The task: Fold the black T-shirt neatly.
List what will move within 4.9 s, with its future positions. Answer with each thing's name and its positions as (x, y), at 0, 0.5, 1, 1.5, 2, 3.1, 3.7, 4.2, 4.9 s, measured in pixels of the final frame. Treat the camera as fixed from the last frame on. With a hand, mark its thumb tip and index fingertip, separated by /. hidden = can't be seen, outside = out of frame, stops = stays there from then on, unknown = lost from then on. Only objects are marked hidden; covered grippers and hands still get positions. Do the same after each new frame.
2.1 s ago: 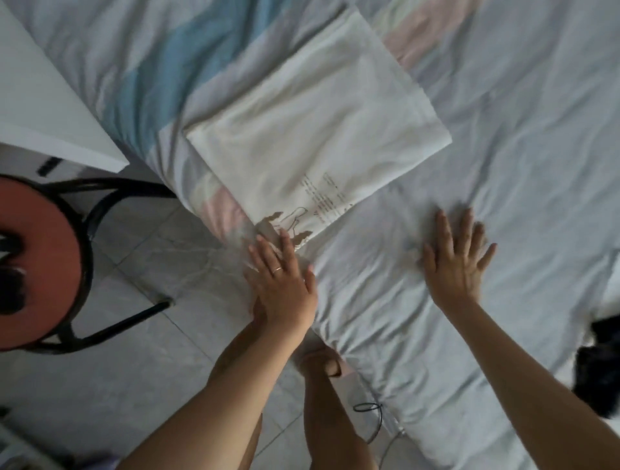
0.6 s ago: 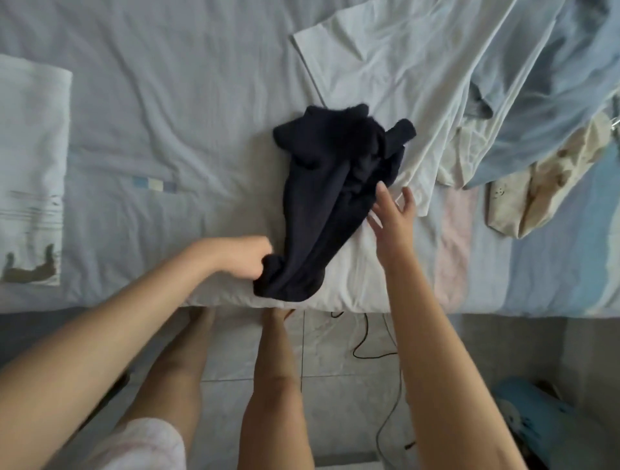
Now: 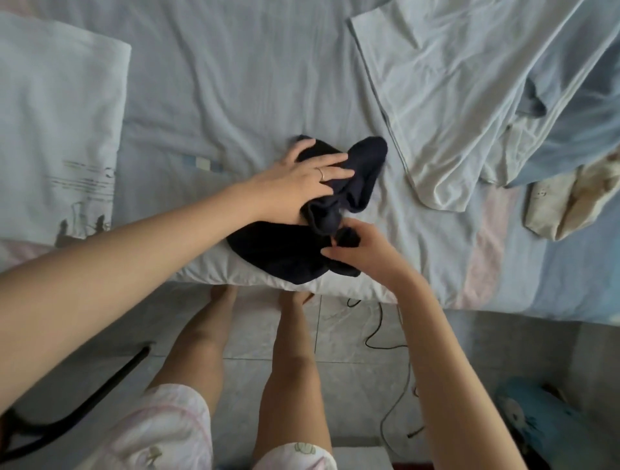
black T-shirt: (315, 218) hidden hidden hidden hidden hidden hidden hidden (239, 157)
left hand: (311, 207)/(322, 200) outside unknown
right hand: (325, 250)/(334, 246) outside unknown

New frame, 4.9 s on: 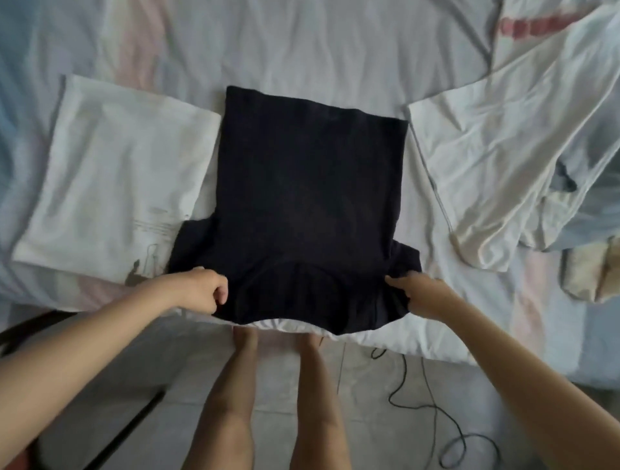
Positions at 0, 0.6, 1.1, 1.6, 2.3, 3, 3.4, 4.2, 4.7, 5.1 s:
black T-shirt: (305, 213) (306, 208) (311, 184) (311, 184) (311, 184) (310, 189) (307, 196) (305, 191) stops
left hand: (208, 297)/(223, 299) (247, 99)/(233, 75) (285, 124)/(288, 98) (297, 85)/(289, 49) (310, 174)/(313, 142) (363, 271)/(372, 242) (352, 222)/(370, 228) (340, 245)/(331, 240) (329, 229)/(323, 230) (331, 229)/(328, 212)
right hand: (409, 286)/(387, 268) (405, 116)/(405, 113) (344, 126)/(349, 93) (369, 89)/(378, 60) (346, 185)/(351, 150) (390, 248)/(388, 239) (381, 235)/(371, 202) (373, 219)/(361, 204) (373, 207)/(374, 202) (378, 208)/(373, 196)

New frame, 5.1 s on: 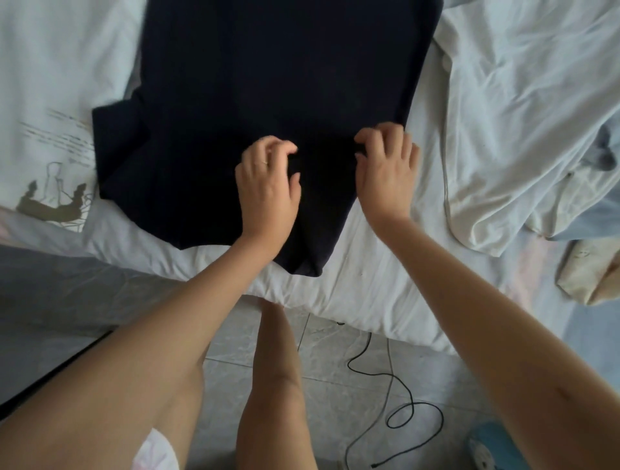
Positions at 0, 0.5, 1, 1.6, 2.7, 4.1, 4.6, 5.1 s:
black T-shirt: (271, 111) (275, 101) (275, 101) (263, 92) (283, 98) (283, 104) (278, 112) (247, 196)
left hand: (297, 176)/(295, 150) (332, 244)/(300, 153) (252, 209)/(241, 141) (98, 115)/(105, 117) (179, 100)/(187, 93) (180, 260)/(216, 203) (153, 197)/(189, 204) (132, 225)/(144, 243)
right hand: (364, 156)/(361, 138) (326, 196)/(360, 145) (288, 236)/(307, 200) (146, 167)/(152, 120) (222, 156)/(232, 158) (280, 270)/(306, 216) (313, 257)/(295, 228) (316, 280)/(303, 277)

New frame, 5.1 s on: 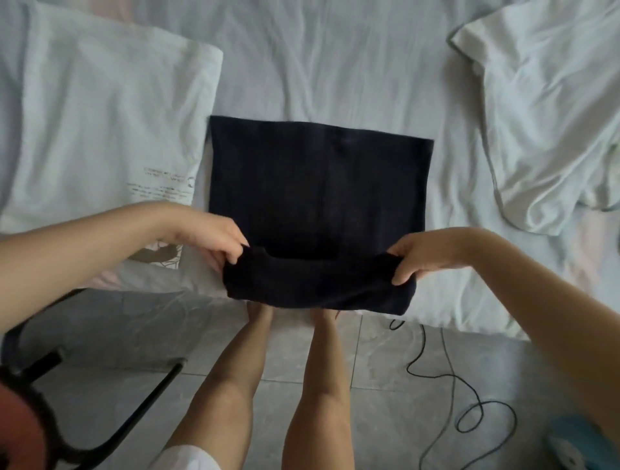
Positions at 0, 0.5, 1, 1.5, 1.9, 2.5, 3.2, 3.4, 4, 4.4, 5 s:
black T-shirt: (320, 213) (319, 197) (317, 190) (323, 187) (322, 188) (279, 182) (264, 188) (262, 187) (119, 125) (139, 174) (125, 183)
left hand: (228, 253)/(243, 267) (259, 134)/(257, 134) (271, 156)/(265, 120) (239, 224)/(223, 204) (227, 231)/(218, 248) (220, 239)/(224, 226) (209, 238)/(203, 239) (221, 240)/(209, 237) outside (66, 203)/(66, 203) (52, 220)/(47, 225)
right hand: (396, 278)/(384, 278) (397, 147)/(399, 145) (367, 150)/(381, 121) (387, 220)/(412, 200) (400, 229)/(406, 243) (296, 187)/(312, 169) (304, 213)/(323, 200) (287, 193)/(307, 187) (168, 150)/(156, 130) (162, 166)/(167, 162) (149, 123)/(163, 118)

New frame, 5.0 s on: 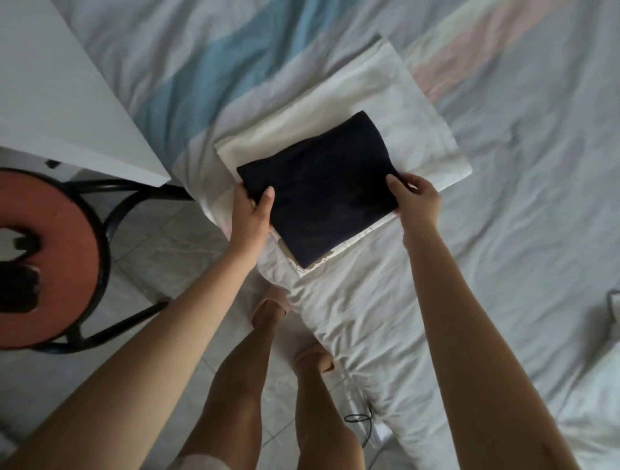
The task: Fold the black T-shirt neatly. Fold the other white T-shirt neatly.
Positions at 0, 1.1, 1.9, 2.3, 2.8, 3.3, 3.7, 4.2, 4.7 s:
black T-shirt: (320, 186) (321, 172) stops
white T-shirt with red print: (596, 397) (596, 397) (596, 397) outside outside hidden hidden hidden hidden
left hand: (274, 183)/(262, 180) (329, 239)/(291, 176) (462, 406)/(491, 321) (469, 419)/(512, 340) (575, 438)/(549, 424) unknown
right hand: (390, 177)/(396, 178) (321, 201)/(320, 161) (563, 386)/outside outside/(610, 417) outside outside unknown

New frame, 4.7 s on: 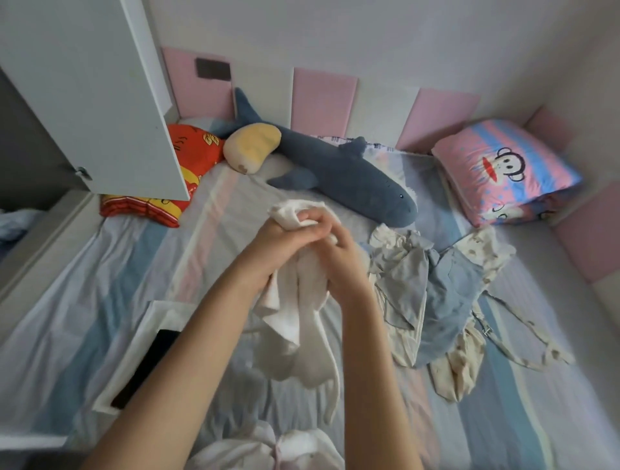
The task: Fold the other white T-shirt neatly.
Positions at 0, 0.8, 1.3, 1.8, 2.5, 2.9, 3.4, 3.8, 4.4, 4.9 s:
white T-shirt with red print: (300, 300) (301, 291) (323, 307) (318, 312) (282, 282) (285, 311) (291, 310) (278, 282) (291, 278) (312, 261)
left hand: (330, 222)/(326, 217) (320, 261)/(317, 237) (302, 227)/(302, 234) (312, 263)/(295, 267) (234, 168)/(251, 163) (304, 236)/(307, 203) (274, 175)/(249, 170) (240, 210)/(217, 210) (223, 209)/(185, 205) (200, 191)/(197, 171)
right hand: (307, 225)/(298, 217) (362, 217)/(348, 202) (357, 232)/(346, 213) (361, 245)/(352, 236) (359, 274)/(357, 284) (304, 225)/(294, 226) (343, 257)/(337, 256) (355, 268)/(335, 264) (396, 207)/(389, 197) (446, 170)/(434, 153)

